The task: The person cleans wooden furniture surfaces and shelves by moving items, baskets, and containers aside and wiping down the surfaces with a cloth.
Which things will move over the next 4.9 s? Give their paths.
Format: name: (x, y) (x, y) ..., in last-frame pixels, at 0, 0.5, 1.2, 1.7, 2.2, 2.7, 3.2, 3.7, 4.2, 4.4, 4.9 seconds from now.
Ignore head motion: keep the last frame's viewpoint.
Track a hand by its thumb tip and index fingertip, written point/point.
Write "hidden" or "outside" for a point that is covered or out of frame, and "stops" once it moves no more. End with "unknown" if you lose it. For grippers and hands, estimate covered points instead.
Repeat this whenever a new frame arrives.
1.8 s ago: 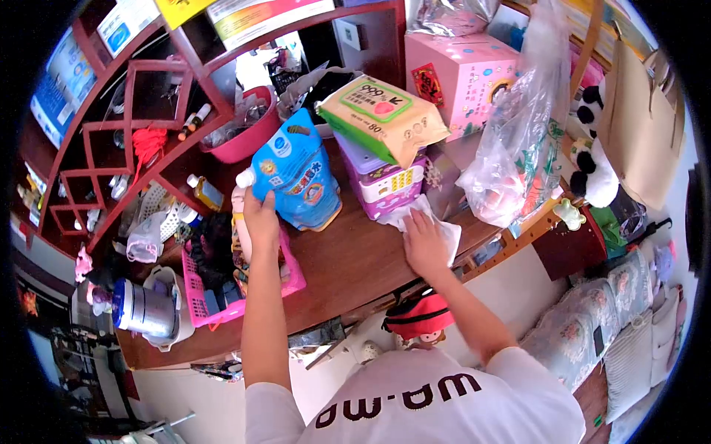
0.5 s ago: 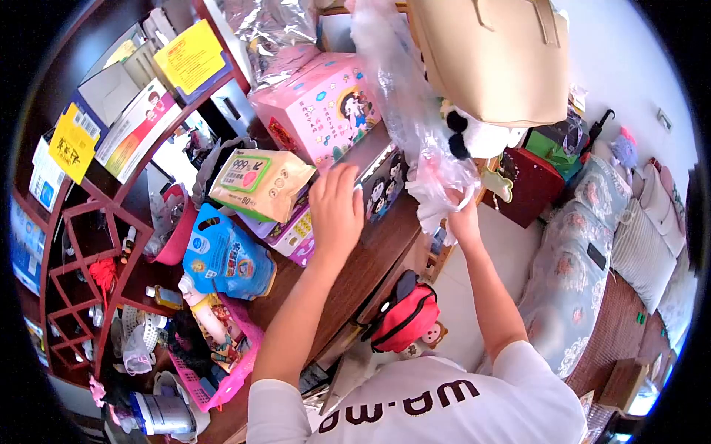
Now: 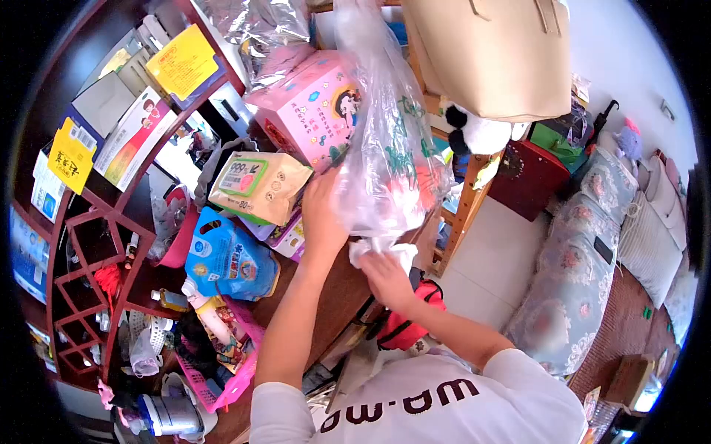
white wiping cloth: (381, 254) (332, 221) (340, 164) (326, 179) (323, 190) (327, 204) (315, 53) (316, 54) (262, 88) (261, 101) (268, 103)
tan and green wet wipes pack: (260, 185) (260, 185) (260, 185) (260, 185) (249, 179) (250, 192) (225, 195) stops
clear plastic bag with green print: (389, 161) (411, 148) stops
left hand: (352, 194)/(347, 173) (414, 221)/(416, 178) (340, 215)/(324, 198) (324, 238)/(320, 220) (262, 213)/(237, 183) (268, 227)/(247, 205) (290, 163)/(264, 136) (294, 157)/(275, 136) (294, 162)/(276, 137) (293, 164)/(275, 140) (295, 170)/(274, 140)
right hand: (374, 273)/(364, 256) (382, 241)/(371, 224) (343, 193)/(339, 182) (344, 194)/(333, 185) (331, 209)/(325, 200) (338, 180)/(332, 172) (298, 70)/(310, 68) (298, 69)/(318, 64) (254, 111)/(252, 104) (267, 122)/(253, 126) (288, 103)/(275, 101)

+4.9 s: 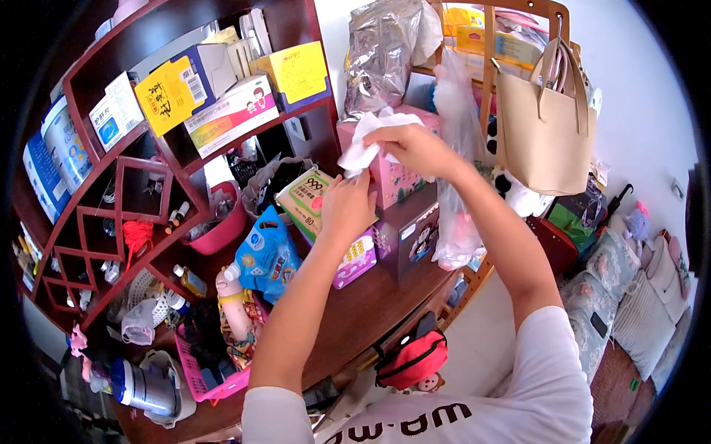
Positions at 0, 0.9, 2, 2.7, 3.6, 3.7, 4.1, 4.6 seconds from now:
white wiping cloth: (372, 137) (330, 166) (329, 169) (361, 212) (409, 196) (431, 192) (397, 199) (416, 201)
tan and green wet wipes pack: (311, 199) (307, 206) (324, 205) stops
left hand: (373, 198)/(362, 168) (332, 246)/(339, 209) stops
right hand: (389, 142)/(377, 136) (329, 169)/(329, 155) (323, 176)/(320, 163) (358, 195)/(350, 191) (433, 187)/(424, 172) (454, 182)/(446, 169) (396, 222)/(399, 216) (420, 201)/(420, 192)

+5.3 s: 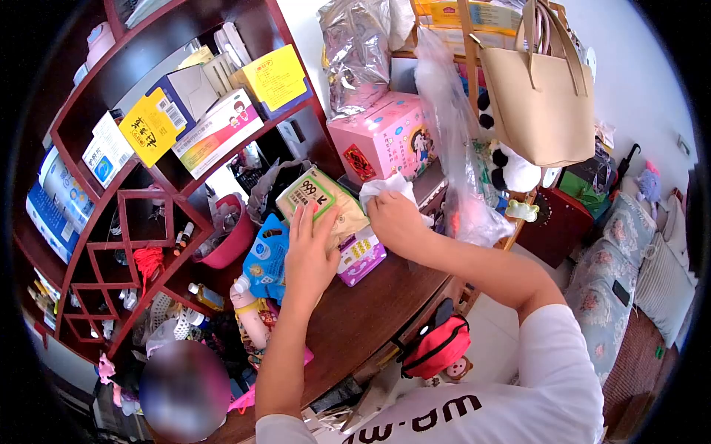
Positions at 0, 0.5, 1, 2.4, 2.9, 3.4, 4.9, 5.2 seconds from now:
white wiping cloth: (388, 191) (370, 209) hidden (387, 218) (426, 235) (410, 283) (310, 221) (312, 201)
tan and green wet wipes pack: (321, 205) (322, 207) (320, 208) (321, 206) (322, 207) (322, 211) (320, 351) (316, 356)
left hand: (328, 249)/(334, 209) (325, 253)/(331, 213) (327, 252)/(333, 213) (329, 250)/(334, 211) (327, 250)/(333, 211) (317, 249)/(286, 231) (292, 384)/(301, 352) (287, 389)/(296, 356)
right hand: (377, 221)/(378, 209) (342, 188)/(341, 190) (321, 172)/(311, 168) (392, 241)/(391, 229) (434, 209)/(435, 201) (403, 244)/(400, 247) (309, 244)/(298, 224) (317, 212)/(306, 197)

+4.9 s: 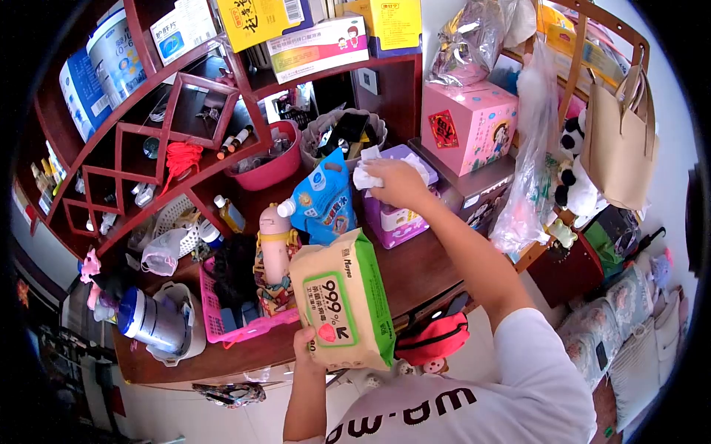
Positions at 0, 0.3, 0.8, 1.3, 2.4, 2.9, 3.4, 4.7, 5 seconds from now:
white wiping cloth: (378, 169) (392, 149) (429, 242) (436, 291) (466, 253) (490, 249) (476, 250) (370, 295) (406, 265)
tan and green wet wipes pack: (341, 303) (336, 308) (361, 205) (404, 153) (397, 156) stops
left hand: (307, 331)/(324, 299) (302, 335)/(320, 301) (323, 207)/(347, 193) (390, 140)/(386, 145) (351, 312)/(354, 304) (360, 316)/(356, 302) (415, 317)/(406, 281) (356, 324)/(353, 308) (302, 343)/(302, 336)
right hand: (368, 190)/(364, 167) (393, 161)/(388, 142) (419, 252)/(422, 244) (445, 288)/(442, 282) (459, 264)/(467, 251) (482, 266)/(485, 251) (476, 265)/(478, 251) (367, 315)/(363, 294) (406, 281)/(399, 263)

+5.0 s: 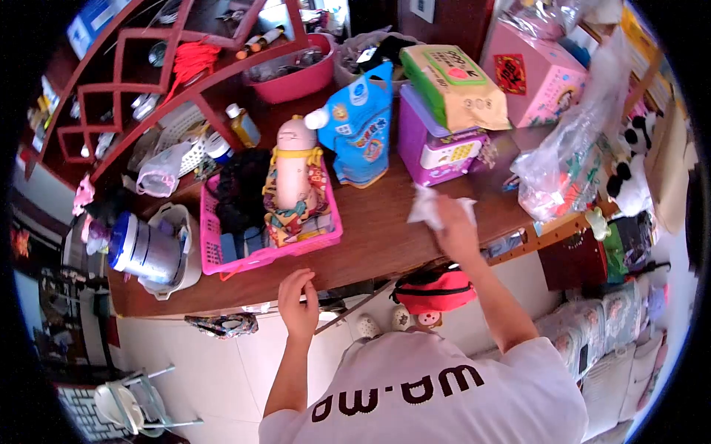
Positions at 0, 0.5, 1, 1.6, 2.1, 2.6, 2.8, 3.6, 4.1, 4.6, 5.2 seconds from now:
white wiping cloth: (438, 210) (378, 211) (342, 273) (402, 241) (419, 238) (406, 252) (334, 284) (216, 297) (153, 304) (132, 342) (98, 318)
pink basket with bottle and clutter: (270, 211) (270, 211) (268, 212) (296, 206) (311, 208) (308, 203) (306, 202) (312, 195) (312, 195) (312, 195) hidden
left hand: (309, 283)/(312, 275) (252, 299)/(249, 291) (193, 260)/(190, 254) (235, 257)/(233, 234) (248, 263)/(246, 238) (237, 246)/(241, 237) (226, 258)/(234, 248) (198, 394)/(204, 383) (182, 425)/(185, 418) (132, 385)/(136, 380) (93, 317)/(96, 315)
right hand: (434, 227)/(431, 206) (378, 231)/(366, 211) (357, 294)/(334, 284) (396, 262)/(387, 244) (416, 255)/(407, 235) (397, 267)/(390, 248) (335, 306)/(316, 293) (218, 312)/(203, 302) (157, 307)/(147, 298) (129, 339)/(126, 335) (94, 312)/(98, 313)

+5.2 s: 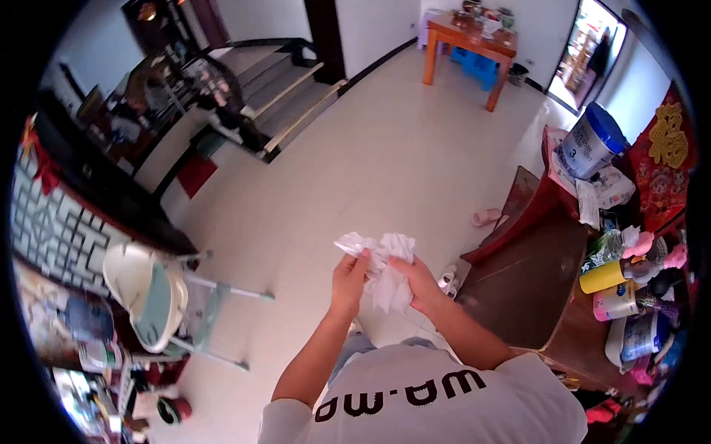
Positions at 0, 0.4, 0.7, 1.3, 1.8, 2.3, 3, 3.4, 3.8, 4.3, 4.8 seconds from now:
white wiping cloth: (383, 266) (398, 168) (446, 119) (475, 72) (526, 92) (580, 114) (604, 155) (612, 155) (612, 146) (647, 232) (620, 216)
beige basket with pens: hidden hidden hidden hidden (644, 168) (644, 168) (644, 168) (646, 179) (656, 173) (660, 195) (657, 196)
left hand: (366, 252)/(372, 251) (373, 142)/(379, 147) (420, 107)/(417, 110) (477, 74)/(482, 77) (523, 78)/(530, 90) (583, 110)/(582, 118) (625, 174)/(625, 182) (645, 200)/(641, 214) (654, 196)/(652, 205) (656, 201)/(655, 212) (654, 199)/(653, 211)
right hand: (398, 254)/(384, 252) (442, 161)/(430, 159) (458, 107)/(455, 109) (488, 63)/(490, 66) (543, 102)/(543, 107) (585, 118)/(584, 120) (607, 157)/(608, 161) (610, 151)/(615, 161) (622, 161)/(619, 163) (651, 234)/(653, 241) (628, 227)/(625, 232)

